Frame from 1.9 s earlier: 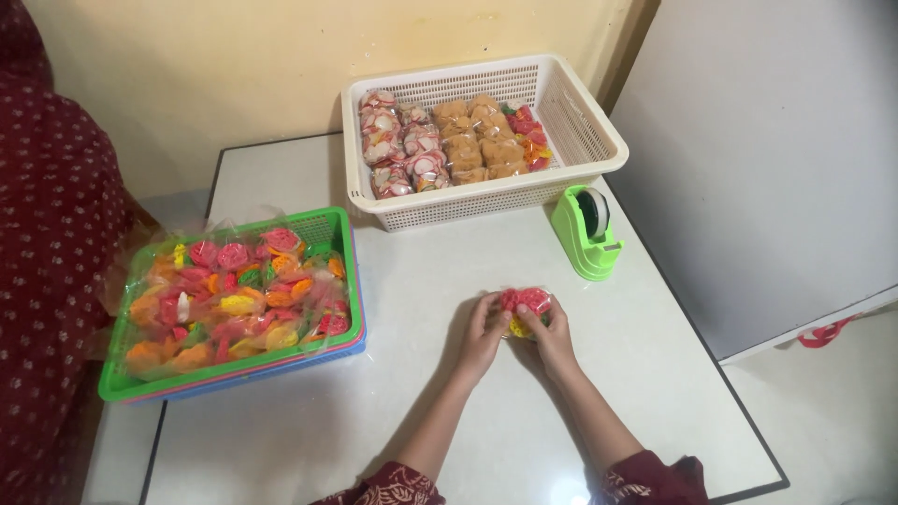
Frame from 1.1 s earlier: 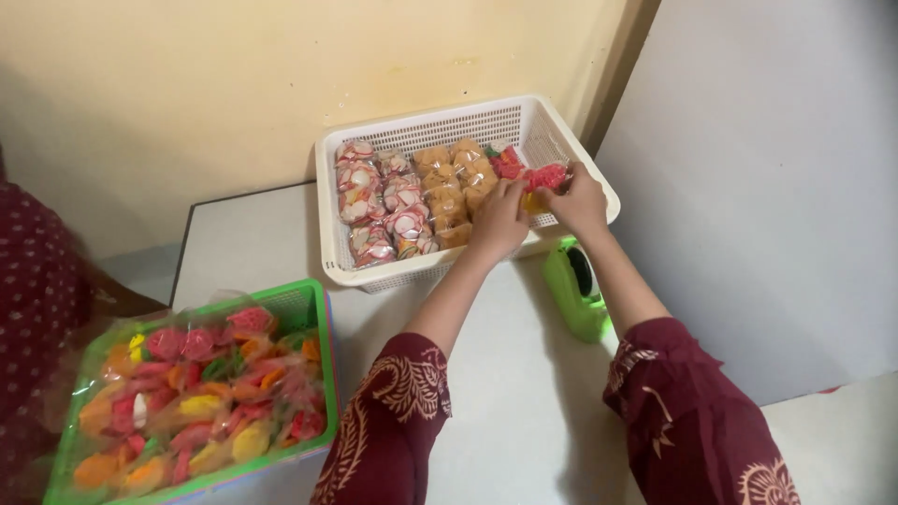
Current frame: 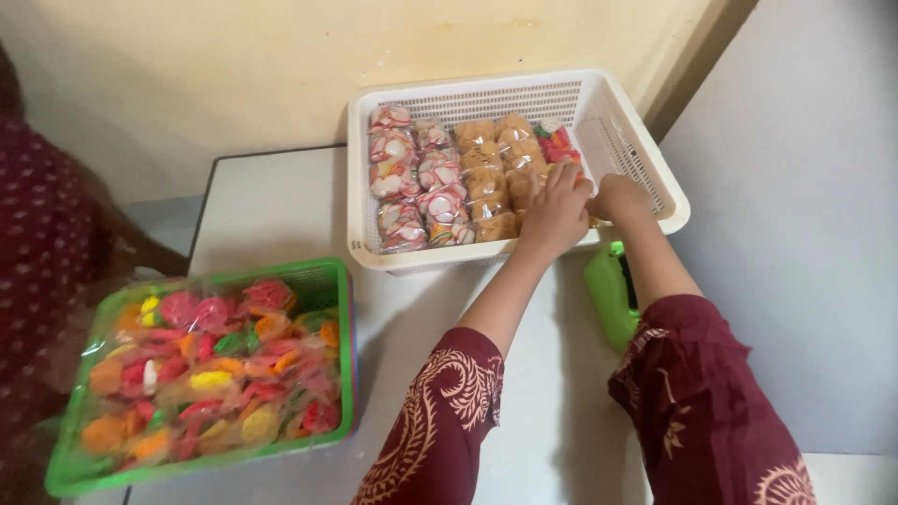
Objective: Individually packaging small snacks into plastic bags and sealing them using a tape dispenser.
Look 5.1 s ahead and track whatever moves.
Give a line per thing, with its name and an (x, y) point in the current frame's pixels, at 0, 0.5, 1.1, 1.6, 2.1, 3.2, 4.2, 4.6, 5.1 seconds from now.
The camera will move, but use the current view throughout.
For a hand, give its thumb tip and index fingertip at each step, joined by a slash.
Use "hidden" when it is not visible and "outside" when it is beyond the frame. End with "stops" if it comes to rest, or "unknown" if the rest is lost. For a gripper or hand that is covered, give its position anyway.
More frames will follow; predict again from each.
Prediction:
bag of red and orange snacks: (267, 297) (267, 297) (280, 284) (459, 371) (482, 408) (498, 440) stops
left hand: (579, 213)/(588, 196) (422, 280)/(421, 252) (257, 276)/(252, 275) (489, 392)/(421, 329) (494, 418)/(485, 380) (514, 451)/(509, 410) (489, 415)/(496, 405) stops
right hand: (587, 211)/(604, 199) (396, 243)/(391, 228) (290, 263)/(288, 260) (474, 328)/(478, 325) (488, 398)/(489, 377) (519, 430)/(508, 391) (529, 399)/(521, 395) (524, 412)/(521, 405) (535, 407)/(526, 399)

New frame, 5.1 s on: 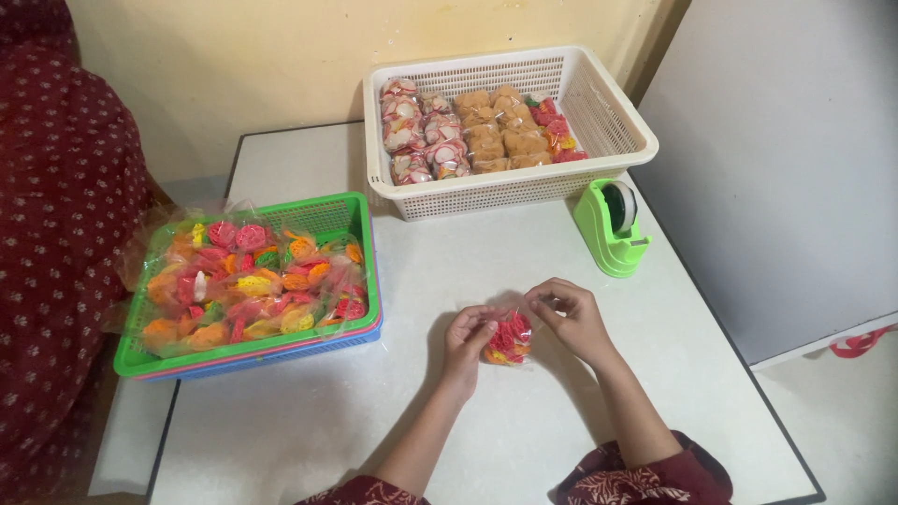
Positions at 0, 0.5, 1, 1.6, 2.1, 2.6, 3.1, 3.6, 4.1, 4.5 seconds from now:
left hand: (496, 323)/(495, 311) (490, 322)/(493, 322) (482, 318)/(486, 318) (481, 316)/(484, 319) (484, 316)/(481, 305) (501, 321)/(495, 305) (500, 319)/(493, 304) (503, 321)/(493, 300) (500, 303)/(498, 288) (501, 302)/(513, 297)
right hand: (532, 305)/(524, 298) (535, 302)/(528, 301) (510, 315)/(521, 319) (497, 318)/(498, 321) (504, 316)/(501, 315) (508, 304)/(506, 301) (510, 305)/(533, 284) (501, 310)/(514, 290) (502, 310)/(508, 302) (504, 311)/(506, 308)

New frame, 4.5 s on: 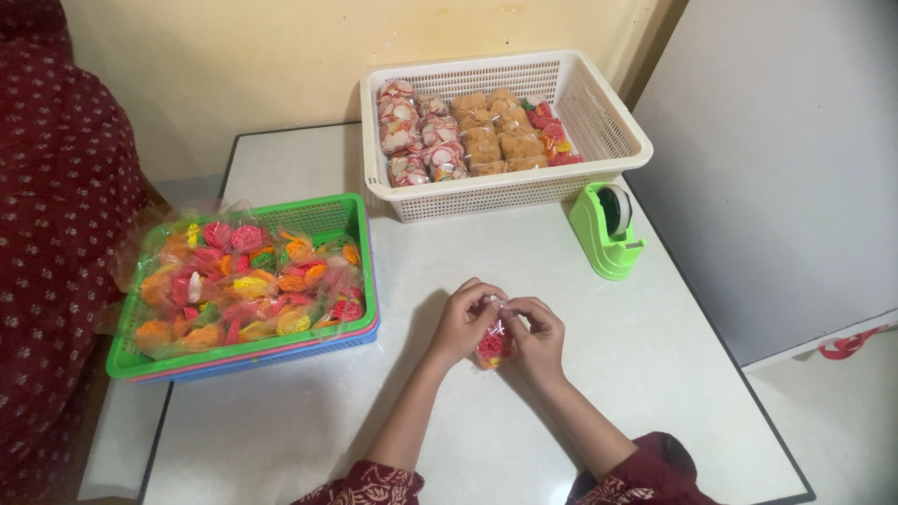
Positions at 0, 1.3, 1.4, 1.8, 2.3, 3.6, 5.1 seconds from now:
bag of red and orange snacks: (492, 341) (495, 333) (496, 335) (496, 337) (492, 338) (494, 335) (583, 292)
left hand: (499, 305)/(510, 300) (500, 310)/(501, 302) (498, 311)/(501, 305) (499, 319)/(505, 311) (506, 344)/(505, 323) (498, 340)/(502, 333) (589, 295)/(587, 290)
right hand: (501, 313)/(503, 310) (498, 317)/(503, 305) (492, 319)/(494, 309) (496, 319)/(500, 319) (497, 320)/(500, 326) (530, 319)/(520, 304) (628, 259)/(623, 272)

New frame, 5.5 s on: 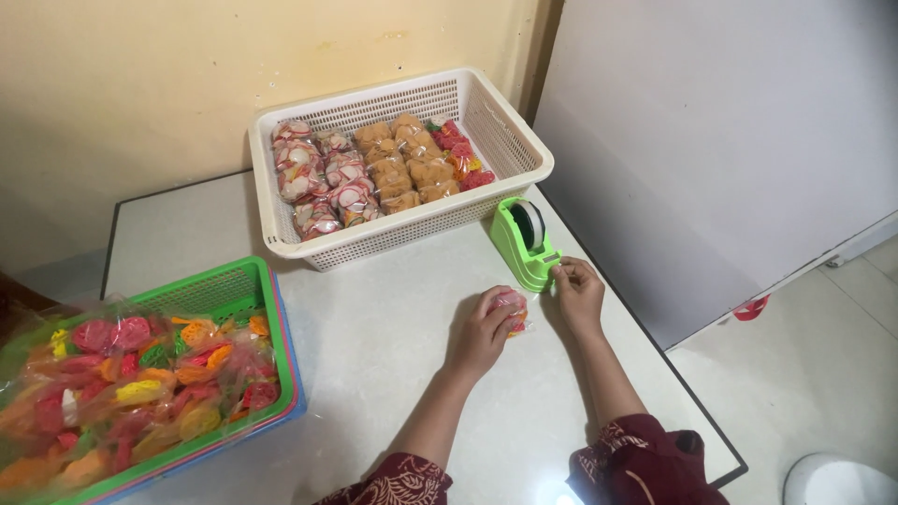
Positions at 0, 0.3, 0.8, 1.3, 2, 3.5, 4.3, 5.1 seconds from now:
bag of red and orange snacks: (511, 313) (510, 312) (440, 342) (437, 350) (433, 346) (428, 344) (455, 340) (474, 290)
strip of clear tape: (556, 262) (561, 276) (450, 345) (444, 351) (442, 348) (439, 351) hidden hidden
left hand: (516, 318)/(515, 311) (515, 319)/(515, 308) (451, 351)/(449, 341) (446, 361)/(446, 349) (445, 363)/(442, 341) (443, 362)/(435, 332) (437, 347)/(431, 326) (443, 296)/(451, 274)
right hand: (555, 269)/(553, 273) (563, 276)/(555, 280) (448, 343)/(440, 355) (450, 349)/(448, 363) (443, 347)/(450, 362) (443, 356)/(452, 366) (445, 346)/(454, 325) (473, 284)/(475, 271)

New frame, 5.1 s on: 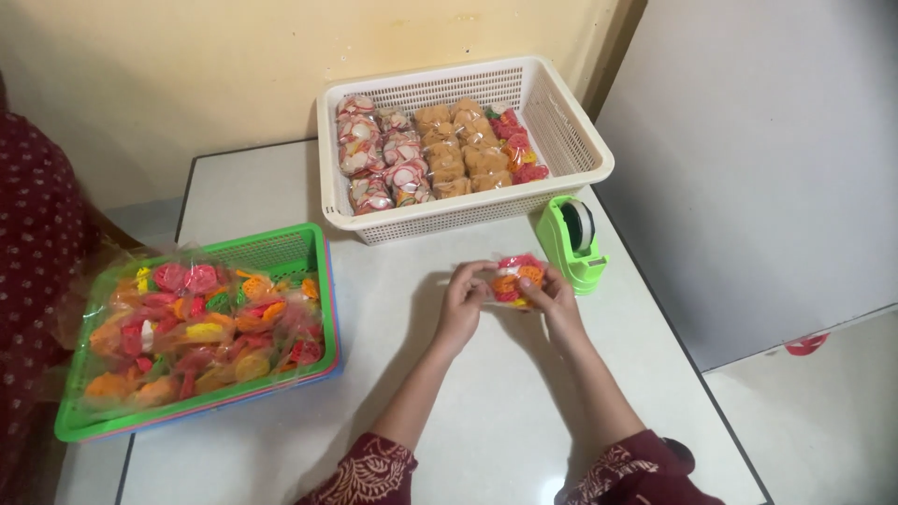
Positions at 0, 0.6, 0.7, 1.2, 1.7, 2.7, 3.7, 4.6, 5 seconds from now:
bag of red and orange snacks: (516, 282) (557, 133) (553, 151) (544, 162) (540, 165) (536, 165) (536, 169) (514, 166) (514, 166)
left hand: (485, 283)/(496, 263) (525, 169)/(531, 163) (522, 171)/(526, 171) (517, 177)/(518, 176) (518, 175)/(527, 175) (514, 161)/(524, 162) (514, 148)/(517, 141) (480, 155)/(487, 149) (342, 253)/(355, 251)
right hand: (517, 276)/(520, 264) (546, 146)/(567, 112) (549, 166)/(553, 139) (535, 173)/(545, 168) (546, 189)/(546, 191) (525, 150)/(541, 168) (530, 159)/(541, 175) (507, 154)/(503, 150) (357, 248)/(355, 248)

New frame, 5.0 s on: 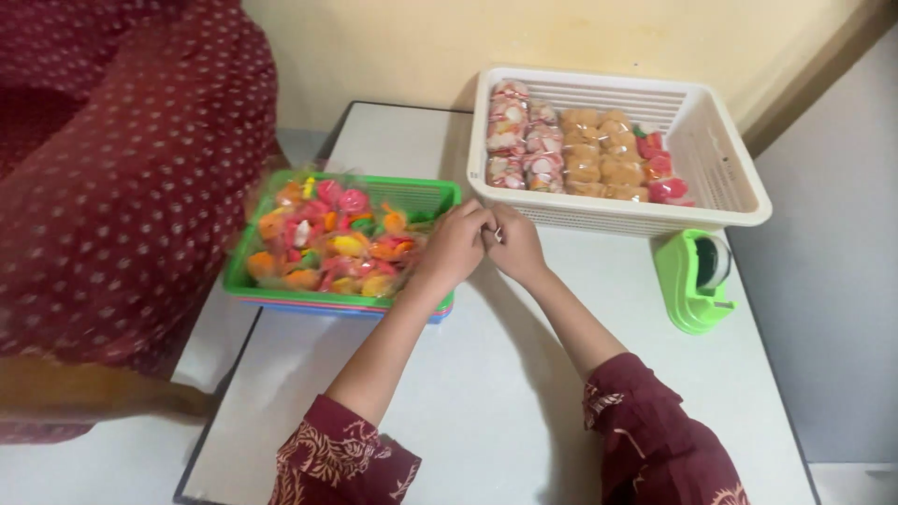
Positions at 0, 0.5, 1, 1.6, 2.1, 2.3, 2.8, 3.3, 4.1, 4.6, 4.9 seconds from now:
bag of orange and green snacks: (391, 222) (400, 231) (424, 202) (576, 338) (557, 341) (552, 342) (560, 353) (544, 345) (558, 357) stops
left hand: (479, 230)/(491, 232) (385, 236)/(393, 226) (404, 174)/(411, 163) (583, 363)/(580, 324) (556, 339)/(555, 310) (542, 327)/(555, 320) (565, 348)/(570, 333) (541, 325)/(546, 324) (562, 353)/(558, 319) (559, 346)/(549, 349) (553, 337)/(569, 340)
right hand: (487, 229)/(485, 229) (400, 226)/(410, 216) (451, 173)/(447, 179) (605, 303)/(594, 313) (536, 365)/(558, 325) (542, 366)/(555, 344) (558, 358)/(554, 335) (554, 356)/(560, 331) (568, 345)/(571, 348) (561, 350)/(560, 343) (561, 342)/(557, 340)

